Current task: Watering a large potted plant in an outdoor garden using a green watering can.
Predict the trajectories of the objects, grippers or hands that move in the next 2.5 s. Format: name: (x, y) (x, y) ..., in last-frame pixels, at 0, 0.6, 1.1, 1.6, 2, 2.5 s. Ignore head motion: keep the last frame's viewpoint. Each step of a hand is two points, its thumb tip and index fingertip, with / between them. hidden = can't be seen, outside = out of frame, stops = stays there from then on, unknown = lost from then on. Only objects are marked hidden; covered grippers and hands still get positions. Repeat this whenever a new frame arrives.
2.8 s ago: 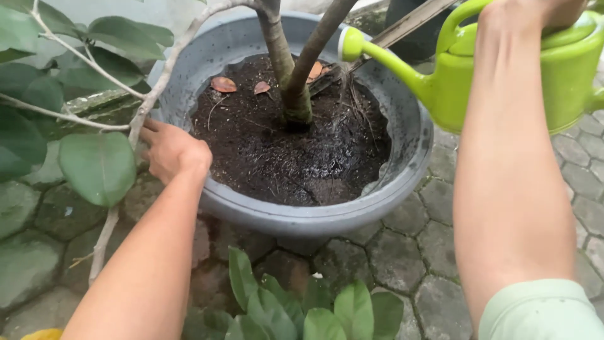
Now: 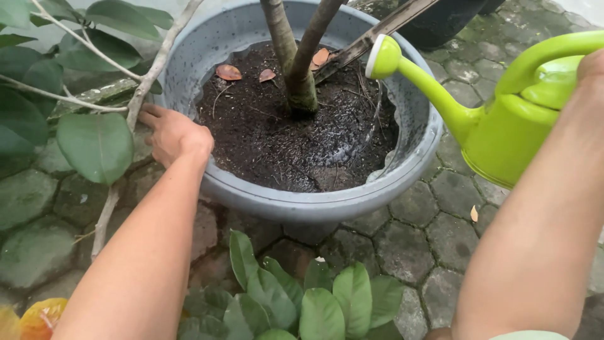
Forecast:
green watering can: hidden hidden (419, 89) (399, 78) (358, 72) (348, 72)
left hand: (195, 135)/(141, 106) (189, 128)/(147, 106) (190, 125)/(145, 103) (186, 124)/(147, 104) (187, 123)/(146, 103) (184, 122)/(156, 113)

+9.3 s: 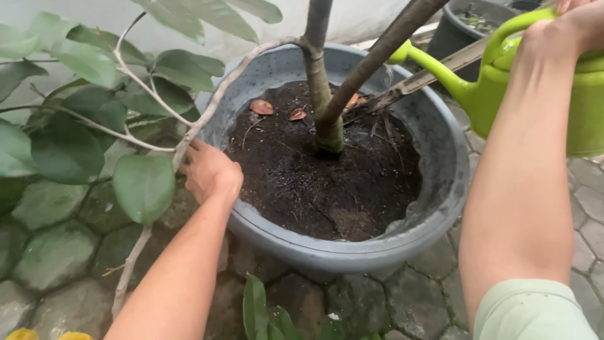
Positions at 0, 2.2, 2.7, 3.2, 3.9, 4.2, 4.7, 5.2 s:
green watering can: (547, 99) hidden (417, 103) (438, 130) (524, 206) (517, 217) (520, 218) (502, 220)
left hand: (230, 165)/(189, 137) (201, 139)/(208, 148) (199, 141)/(196, 144) (208, 145)/(210, 149) (203, 144)/(202, 149) (214, 164)/(186, 145) (192, 151)/(179, 141) (274, 208)/(262, 188)

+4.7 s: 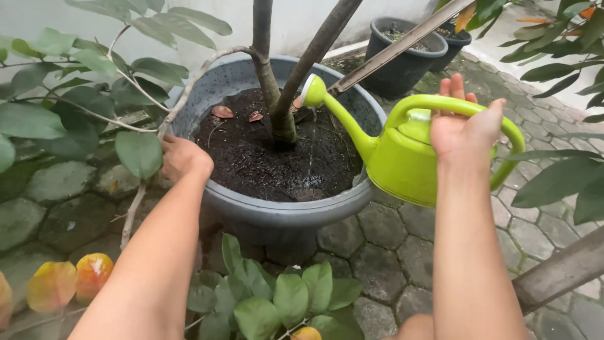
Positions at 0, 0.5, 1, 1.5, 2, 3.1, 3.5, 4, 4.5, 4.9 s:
green watering can: (425, 161) (413, 164) (414, 157) (414, 149) (390, 145) (388, 148) (358, 139) (325, 132) (309, 127) (311, 129)
left hand: (175, 142)/(163, 136) (247, 179)/(236, 165) (402, 122)/(431, 81) (400, 93)/(403, 88) (375, 96)/(377, 85) (201, 154)/(165, 143) (200, 155)/(172, 146) (204, 154)/(171, 145) stops
right hand: (502, 103)/(471, 95) (491, 109)/(457, 99) (476, 98)/(448, 88) (458, 103)/(454, 106) (401, 79)/(407, 79) (347, 96)/(392, 84) (319, 82)/(342, 66) (291, 78)/(298, 62) (273, 82)/(277, 66) (275, 83)/(279, 69)

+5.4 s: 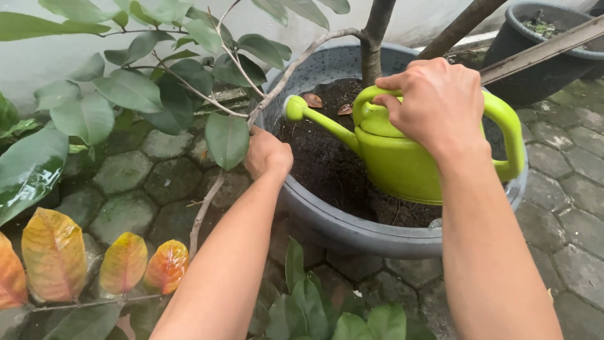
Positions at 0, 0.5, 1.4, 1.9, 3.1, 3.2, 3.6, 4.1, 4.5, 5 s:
green watering can: (413, 153) (454, 169) (585, 202) outside (580, 182) (590, 183) outside (557, 159) (512, 115) (483, 96)
left hand: (280, 146)/(252, 129) (281, 146)/(251, 128) (281, 146)/(248, 126) (283, 148)/(246, 125) (282, 150)/(243, 124) (282, 150)/(245, 125) (285, 150)/(245, 124) (282, 150)/(250, 129) (281, 150)/(255, 131) (280, 152)/(273, 151)
right hand: (380, 98)/(384, 81) (414, 115)/(424, 93) (583, 133)/outside outside outside outside outside (553, 84)/(599, 60) (514, 35)/(556, 16) (468, 35)/(497, 16)

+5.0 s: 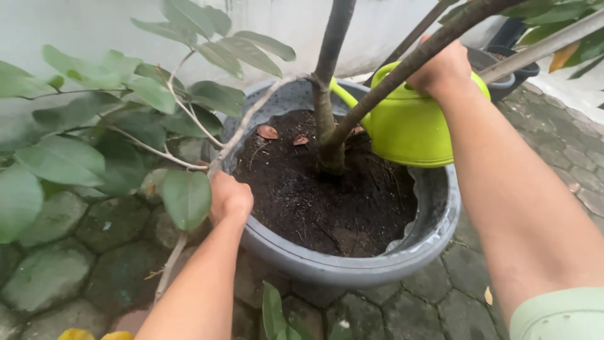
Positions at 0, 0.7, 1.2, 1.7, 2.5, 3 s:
green watering can: (417, 121) (392, 111) (390, 111) (387, 115) (384, 112) (381, 108)
left hand: (237, 186)/(230, 184) (242, 187)/(210, 165) (240, 187)/(217, 169) (240, 188)/(203, 162) (239, 184)/(217, 170) (237, 185)/(211, 165)
right hand: (399, 69)/(419, 54) (362, 73)/(392, 66) (363, 66)/(393, 66) (362, 77)/(388, 66) (355, 79)/(384, 65) (353, 74)/(384, 65)

